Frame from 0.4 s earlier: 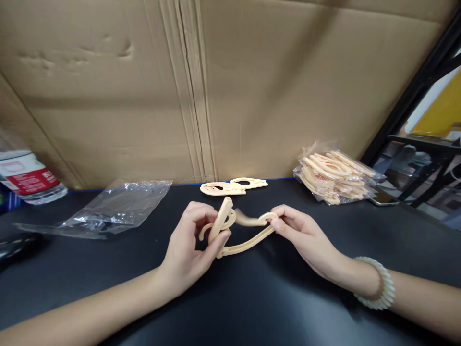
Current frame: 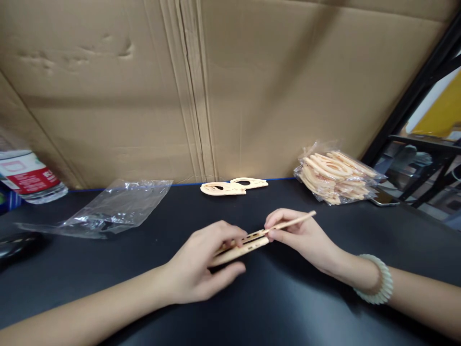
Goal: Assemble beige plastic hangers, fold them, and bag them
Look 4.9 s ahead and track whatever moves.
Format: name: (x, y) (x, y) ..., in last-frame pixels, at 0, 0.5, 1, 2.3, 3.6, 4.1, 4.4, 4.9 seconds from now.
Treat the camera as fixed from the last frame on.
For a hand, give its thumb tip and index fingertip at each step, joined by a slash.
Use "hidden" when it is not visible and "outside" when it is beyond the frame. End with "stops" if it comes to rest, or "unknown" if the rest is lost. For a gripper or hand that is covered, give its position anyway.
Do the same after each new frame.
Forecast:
beige folding plastic hanger: (241, 247) (241, 247) (236, 259) (230, 287) (225, 232) (234, 243) (234, 242) (239, 241)
small beige hanger clip: (294, 221) (298, 250) (303, 270) (312, 339) (268, 202) (274, 209) stops
left hand: (238, 262)/(247, 243) (239, 237)/(248, 240) (243, 245)/(246, 247) (248, 266)/(232, 275) (225, 205)/(234, 202) (244, 231)/(242, 237) (244, 231)/(238, 230) (243, 229)/(233, 226)
right hand: (268, 233)/(269, 230) (267, 240)/(265, 243) (269, 249)/(264, 255) (269, 295)/(278, 297) (277, 229)/(262, 212) (265, 278)/(242, 277) (262, 273)/(246, 272) (272, 252)/(265, 257)

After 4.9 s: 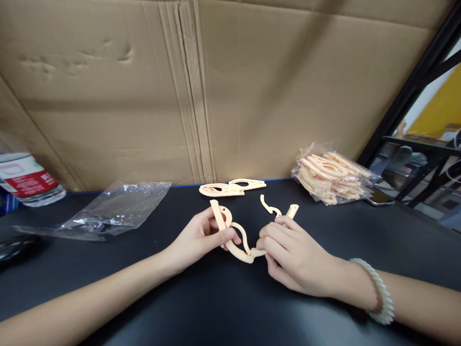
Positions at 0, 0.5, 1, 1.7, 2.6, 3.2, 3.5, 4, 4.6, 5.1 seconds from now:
beige folding plastic hanger: (236, 241) (237, 241) (227, 239) (229, 236) (230, 238) (232, 247) (233, 251) (224, 249) (234, 248) (247, 249)
curved beige hanger arm: (279, 231) (286, 231) (294, 227) (261, 210) (267, 203) (268, 209) stops
small beige hanger clip: hidden hidden hidden hidden hidden hidden hidden (258, 243) (277, 256) (265, 252)
beige hanger hook: hidden hidden (238, 241) (241, 238) (243, 239) (252, 247) (260, 259) (236, 284) hidden hidden
left hand: (240, 229)/(231, 226) (242, 228)/(238, 229) (233, 215)/(232, 227) (234, 216)/(233, 225) (237, 219)/(236, 226) (242, 226)/(244, 227) (242, 228)/(247, 228) (233, 226)/(241, 214) (239, 242)/(243, 236) (236, 248)/(233, 254)
right hand: (269, 252)/(262, 257) (263, 251)/(268, 263) (267, 255)/(270, 262) (268, 238)/(257, 233) (267, 243)/(251, 232) (266, 260)/(251, 260) (270, 246)/(250, 248) (264, 234)/(253, 222) (256, 240)/(252, 254) (254, 255)/(262, 274)

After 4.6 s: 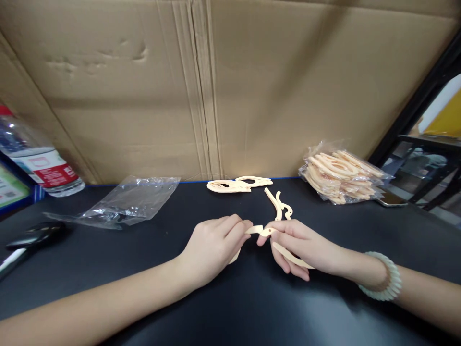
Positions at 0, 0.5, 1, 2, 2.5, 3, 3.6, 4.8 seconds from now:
beige folding plastic hanger: (243, 240) (255, 242) (215, 245) (242, 243) (243, 243) (248, 254) (241, 247) (231, 238)
small beige hanger clip: (285, 250) (272, 246) (292, 191) (290, 204) stops
beige hanger hook: hidden hidden (228, 247) (254, 238) (269, 228) (276, 233) (278, 238) (280, 211)
left hand: (247, 234)/(251, 229) (245, 240)/(241, 247) (234, 204)/(234, 216) (242, 213)/(228, 216) (240, 213)/(232, 209) (257, 261)/(261, 251) (258, 260)/(251, 263) (252, 253)/(261, 251)
right hand: (265, 233)/(260, 247) (263, 247)/(269, 266) (303, 198)/(286, 197) (273, 263)/(259, 250) (267, 265)/(266, 257) (268, 261)/(270, 256) (264, 265)/(267, 257) (277, 231)/(267, 227)

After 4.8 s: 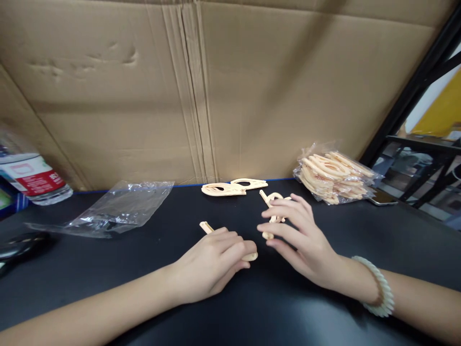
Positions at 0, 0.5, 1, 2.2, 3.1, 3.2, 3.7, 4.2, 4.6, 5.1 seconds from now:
beige folding plastic hanger: (225, 243) (231, 220) (233, 211) (233, 210) (229, 205) stops
beige folding plastic hanger: (223, 188) (223, 188) (223, 188) (223, 188) (223, 188) (226, 187) (226, 178) (247, 232) (260, 226) (266, 230)
small beige hanger clip: (283, 207) (283, 207) hidden (279, 205) (280, 204) (280, 204) (280, 204) (280, 201) stops
beige hanger hook: (274, 214) (256, 214) stops
left hand: (245, 259)/(255, 256) (237, 246)/(247, 246) (232, 240)/(240, 232) (232, 241)/(242, 233) (215, 209)/(215, 202) (216, 210)/(217, 200) (214, 208)/(219, 184) (220, 231)/(241, 226) (224, 233)/(236, 231) (230, 247)/(244, 247)
right hand: (271, 235)/(260, 232) (267, 231)/(254, 226) (272, 222)/(260, 219) (282, 217)/(276, 216) (284, 211)/(275, 209) (284, 211)/(275, 210) (284, 209)/(275, 209) (281, 211)/(277, 183) (277, 236)/(262, 212) (307, 256)/(260, 208)

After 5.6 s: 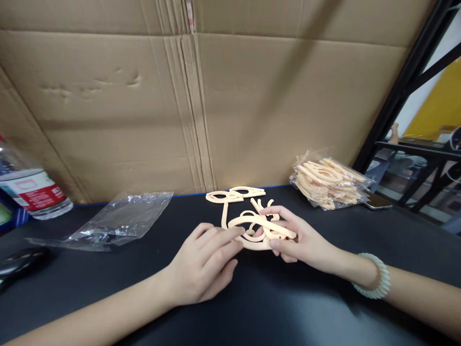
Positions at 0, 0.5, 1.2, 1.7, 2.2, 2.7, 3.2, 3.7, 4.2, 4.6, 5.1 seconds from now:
beige folding plastic hanger: (259, 233) (251, 240) (248, 254) (228, 284) (219, 301) (219, 315) (217, 298) (220, 275) (232, 260) (241, 265) (242, 264)
small beige hanger clip: hidden hidden (292, 224) (292, 268) (291, 286) (294, 329) (301, 273) (278, 210) stops
left hand: (233, 257)/(244, 246) (234, 248)/(235, 250) (244, 277)/(247, 265) (247, 263)/(248, 269) (249, 269)/(245, 281) (250, 278)/(237, 295) (248, 268)/(240, 292) (240, 239)/(249, 255) (231, 223)/(240, 226) (243, 246)/(250, 232) (243, 251)/(248, 227)
right hand: (267, 245)/(258, 218) (266, 243)/(260, 235) (267, 237)/(269, 235) (264, 261)/(256, 258) (267, 268)/(258, 270) (274, 299)/(267, 293) (286, 256)/(273, 259) (284, 216)/(275, 210) (271, 265)/(248, 258) (259, 284)/(250, 282) (259, 281)/(251, 285)

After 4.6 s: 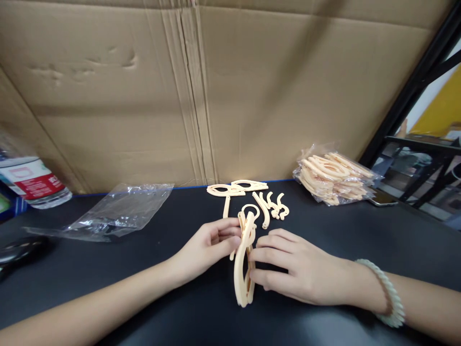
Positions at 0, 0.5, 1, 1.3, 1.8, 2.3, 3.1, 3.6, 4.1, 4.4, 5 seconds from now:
beige folding plastic hanger: (245, 259) (246, 259) (245, 249) (245, 250) (241, 243) (242, 246) (239, 242) stops
small beige hanger clip: (272, 205) (272, 205) (272, 205) (272, 205) (272, 205) (272, 205) (272, 205) (272, 205) (271, 204) (277, 198) (275, 194)
small beige hanger clip: (282, 206) (282, 206) (282, 206) (282, 206) (282, 206) (282, 206) (282, 206) (282, 206) (281, 210) (288, 205) (284, 194)
curved beige hanger arm: hidden hidden hidden (270, 240) (278, 238) (280, 235) (270, 201) (259, 210) (260, 209) (260, 209) (259, 203)
left hand: (247, 240)/(253, 226) (246, 245)/(251, 221) (248, 246)/(253, 225) (249, 243)/(249, 231) (248, 239)/(246, 228) (250, 240)/(249, 240) (244, 230)/(243, 234) stops
right hand: (263, 279)/(253, 276) (263, 276)/(254, 279) (263, 271)/(256, 271) (263, 268)/(264, 269) (265, 259)/(270, 266) (270, 254)/(270, 269) (276, 222)/(265, 227) (270, 228)/(260, 226) (279, 217)/(270, 211) (280, 209)/(276, 206) (274, 226)/(262, 220)

